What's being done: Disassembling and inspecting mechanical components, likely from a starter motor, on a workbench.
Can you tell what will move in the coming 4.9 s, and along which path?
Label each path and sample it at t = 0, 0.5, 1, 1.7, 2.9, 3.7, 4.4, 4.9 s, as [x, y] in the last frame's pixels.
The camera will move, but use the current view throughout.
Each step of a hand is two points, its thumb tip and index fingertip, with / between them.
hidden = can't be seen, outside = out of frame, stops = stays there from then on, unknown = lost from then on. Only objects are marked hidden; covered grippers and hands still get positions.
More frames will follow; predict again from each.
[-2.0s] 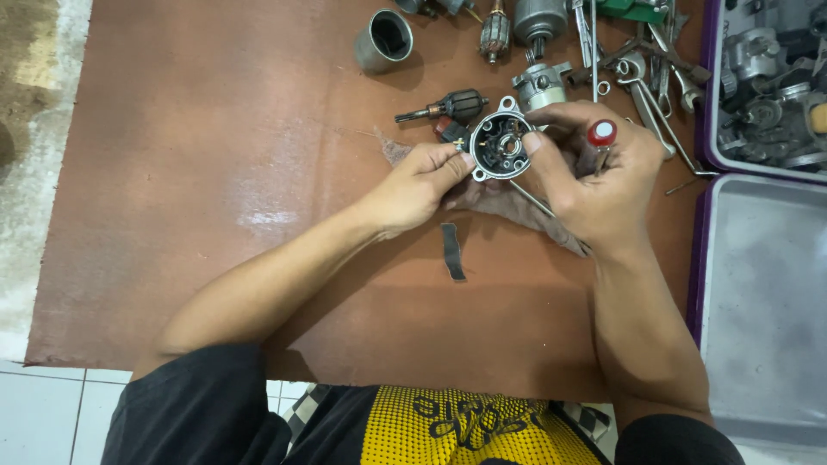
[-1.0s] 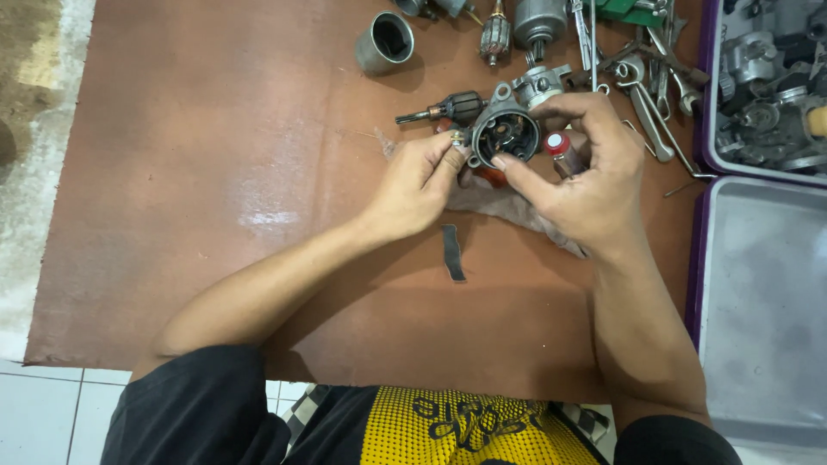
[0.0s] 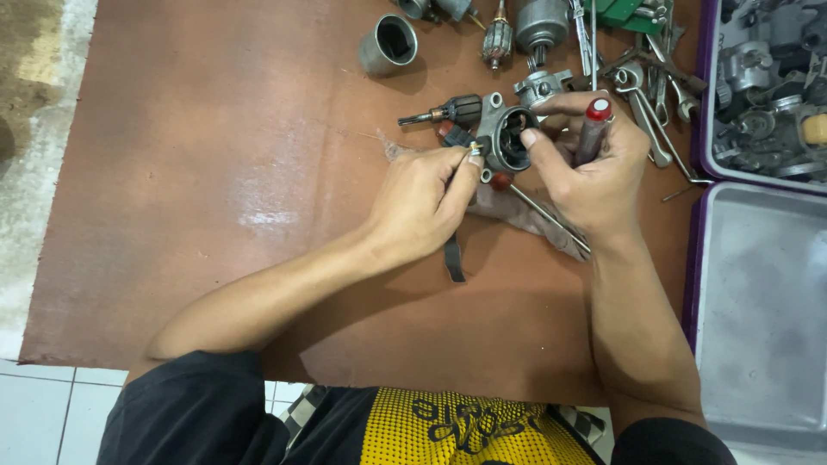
metal starter motor end cap: [509, 138] [509, 136] [509, 133] [509, 136] [502, 130] [501, 129] [508, 134] [535, 135]
red-capped screwdriver with translucent handle: [592, 132] [593, 140] [590, 178] [564, 181] [547, 157] [528, 169] [584, 164] [583, 194]
black brush holder plate: [516, 139] [512, 136] [511, 136] [513, 142] [510, 134] [510, 132] [512, 138] [542, 140]
left hand: [471, 157]/[459, 197] [464, 149]/[470, 199] [461, 152]/[464, 172] [465, 155]/[457, 178] [466, 147]/[458, 169] [465, 150]/[455, 175] [465, 143]/[458, 179] [487, 143]/[485, 172]
right hand: [532, 128]/[543, 106] [531, 126]/[541, 109] [526, 165]/[538, 147] [519, 166]/[524, 154] [506, 159]/[514, 184] [500, 157]/[495, 156] [524, 157]/[521, 159] [556, 190]/[551, 154]

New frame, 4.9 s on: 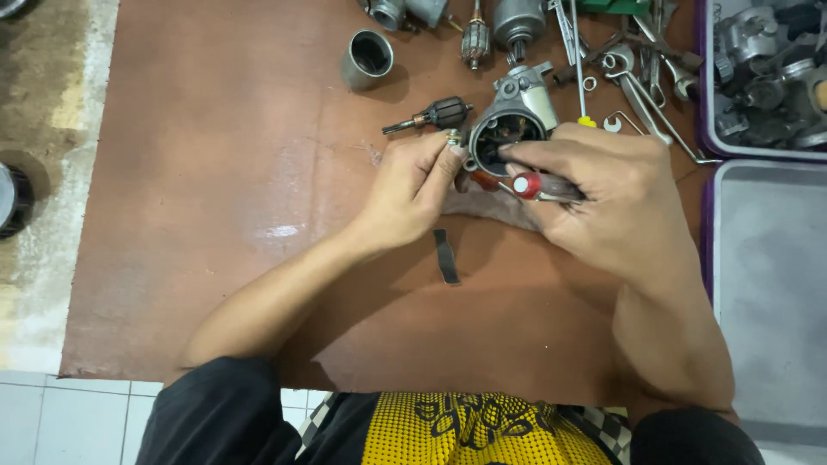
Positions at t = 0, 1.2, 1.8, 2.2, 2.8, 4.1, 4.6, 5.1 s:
metal starter motor end cap: [504, 137] [522, 106] [513, 92] [507, 84] [511, 94] [523, 102] stops
red-capped screwdriver with translucent handle: [548, 189] [598, 152] [575, 134] [580, 154] [579, 144] [590, 134] [668, 97] [644, 90]
black brush holder plate: [507, 141] [524, 109] [515, 100] [512, 90] [520, 98] [527, 109] stops
left hand: [458, 149]/[461, 177] [479, 127]/[498, 153] [462, 119]/[464, 138] [457, 116]/[462, 134] [464, 124]/[461, 144] [468, 128]/[465, 151] [472, 130]/[477, 163] [475, 127]/[492, 157]
right hand: [524, 188]/[511, 153] [545, 149]/[541, 125] [531, 150]/[531, 125] [534, 122]/[545, 83] [514, 117]/[539, 97] [539, 102]/[571, 74] [577, 91]/[575, 63] [570, 91]/[555, 68]

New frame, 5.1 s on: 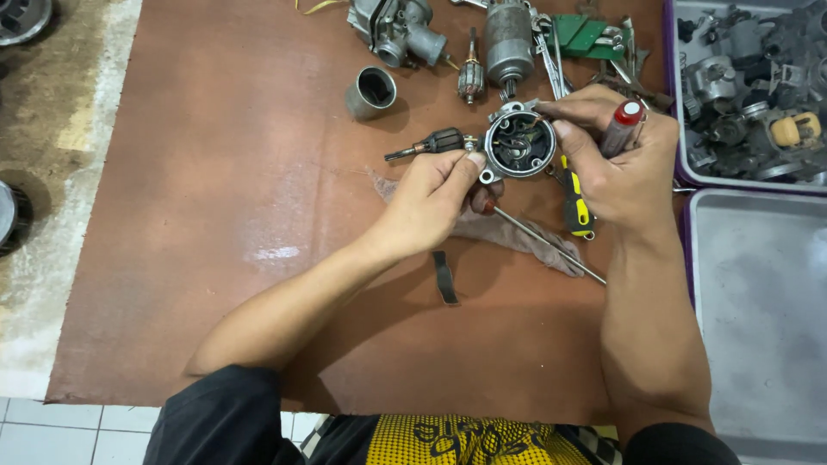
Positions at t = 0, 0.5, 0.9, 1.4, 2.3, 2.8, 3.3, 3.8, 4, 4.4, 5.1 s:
metal starter motor end cap: [519, 142] [519, 142] [521, 146] [517, 149] [520, 152] [523, 155] stops
red-capped screwdriver with translucent handle: [620, 129] [615, 134] [602, 148] [574, 170] [585, 170] [599, 156] [619, 169] [604, 166] [598, 167] [592, 179] [586, 179]
black brush holder plate: [521, 142] [521, 143] [524, 148] [522, 151] [526, 156] [532, 158] stops
left hand: [478, 159]/[493, 186] [476, 159]/[477, 191] [476, 161]/[479, 192] [475, 162]/[469, 191] [477, 161]/[470, 184] [481, 164]/[470, 186] [481, 164]/[470, 183] [480, 166]/[469, 184] [480, 165]/[471, 182] [483, 169]/[474, 190] [482, 165]/[480, 181]
right hand: [559, 131]/[546, 112] [565, 136]/[554, 122] [561, 140]/[554, 126] [552, 143]/[546, 124] [556, 153]/[559, 126] [566, 147]/[569, 127] [575, 164]/[577, 154] [573, 173]/[562, 152] [557, 191]/[558, 145] [561, 190]/[565, 137] [559, 192]/[564, 140]

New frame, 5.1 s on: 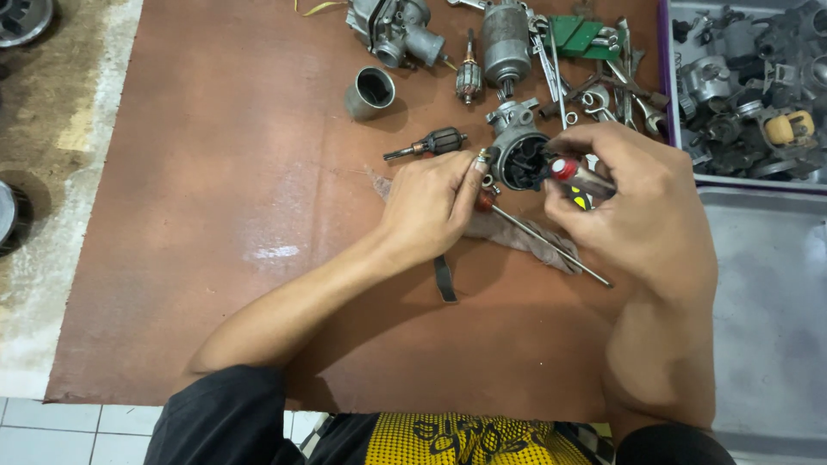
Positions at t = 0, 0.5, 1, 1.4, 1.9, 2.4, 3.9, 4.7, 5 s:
red-capped screwdriver with translucent handle: [581, 178] [583, 190] [580, 191] [573, 180] [612, 161] [594, 168] [558, 155] [589, 147] [573, 165]
black brush holder plate: [529, 163] [532, 168] [533, 165] [530, 163] [539, 163] [533, 166] [524, 183] [522, 154] [524, 157]
left hand: [478, 165]/[477, 181] [483, 169]/[469, 188] [484, 168]/[474, 191] [486, 169]/[480, 205] [486, 171]/[482, 205] [480, 171]/[469, 195] [482, 176]/[471, 190] [474, 164]/[465, 196] [476, 164]/[467, 200]
right hand: [555, 192]/[559, 139] [549, 192]/[558, 145] [549, 189]/[560, 148] [550, 181]/[558, 139] [566, 187]/[560, 141] [562, 187]/[561, 144] [526, 161]/[528, 145] [529, 184]/[545, 125] [525, 185]/[537, 124]

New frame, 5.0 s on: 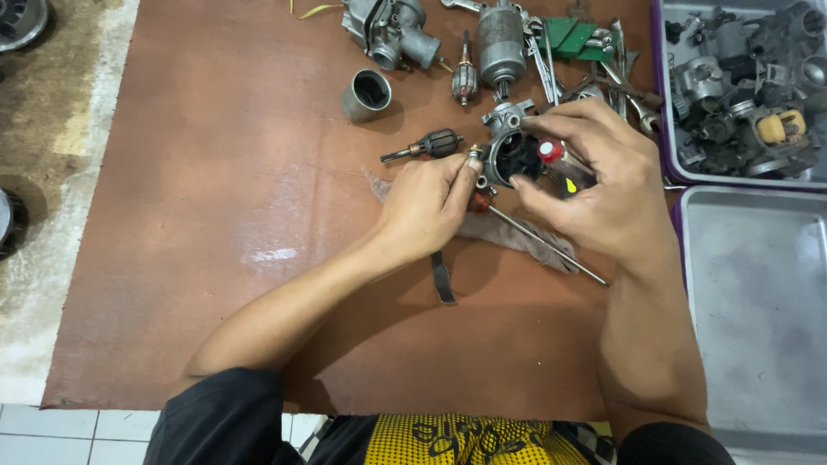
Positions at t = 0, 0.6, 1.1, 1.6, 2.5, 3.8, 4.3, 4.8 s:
metal starter motor end cap: [512, 155] [512, 148] [514, 149] [512, 148] [511, 146] [486, 116] [492, 112] [494, 115]
red-capped screwdriver with translucent handle: [567, 164] [667, 136] [664, 142] [652, 153] [659, 168] [655, 137] stops
black brush holder plate: [519, 156] [566, 137] [569, 141] [559, 144] [566, 145] [558, 135] stops
left hand: [472, 164]/[463, 200] [473, 157]/[477, 197] [473, 160]/[476, 196] [471, 160]/[473, 190] [467, 157]/[459, 177] [444, 137]/[451, 161] [445, 131]/[452, 165] [449, 131]/[454, 169]
right hand: [520, 184]/[531, 124] [588, 166]/[599, 92] [586, 172]/[597, 94] [574, 172]/[594, 106] [577, 171]/[609, 111] [575, 167]/[624, 54] [570, 160]/[607, 73] [572, 159]/[605, 69]

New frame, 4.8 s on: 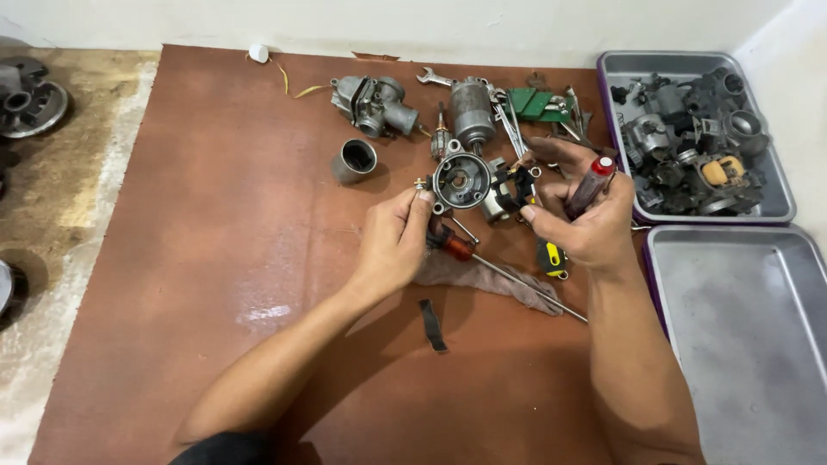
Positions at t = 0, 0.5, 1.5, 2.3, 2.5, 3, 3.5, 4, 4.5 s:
red-capped screwdriver with translucent handle: [589, 187] [578, 190] stops
black brush holder plate: [516, 189] [503, 187] stops
left hand: [423, 195]/[430, 226] [425, 197]/[431, 230] [424, 196]/[430, 231] [425, 195]/[430, 231] [426, 194]/[431, 231] [426, 195]/[432, 232] [432, 191]/[445, 231] [432, 191]/[449, 214] [435, 192]/[451, 216]
right hand: [528, 211]/[542, 140] [519, 212]/[532, 142] [517, 207]/[524, 158] [508, 200]/[525, 145] [510, 204]/[524, 153] stops

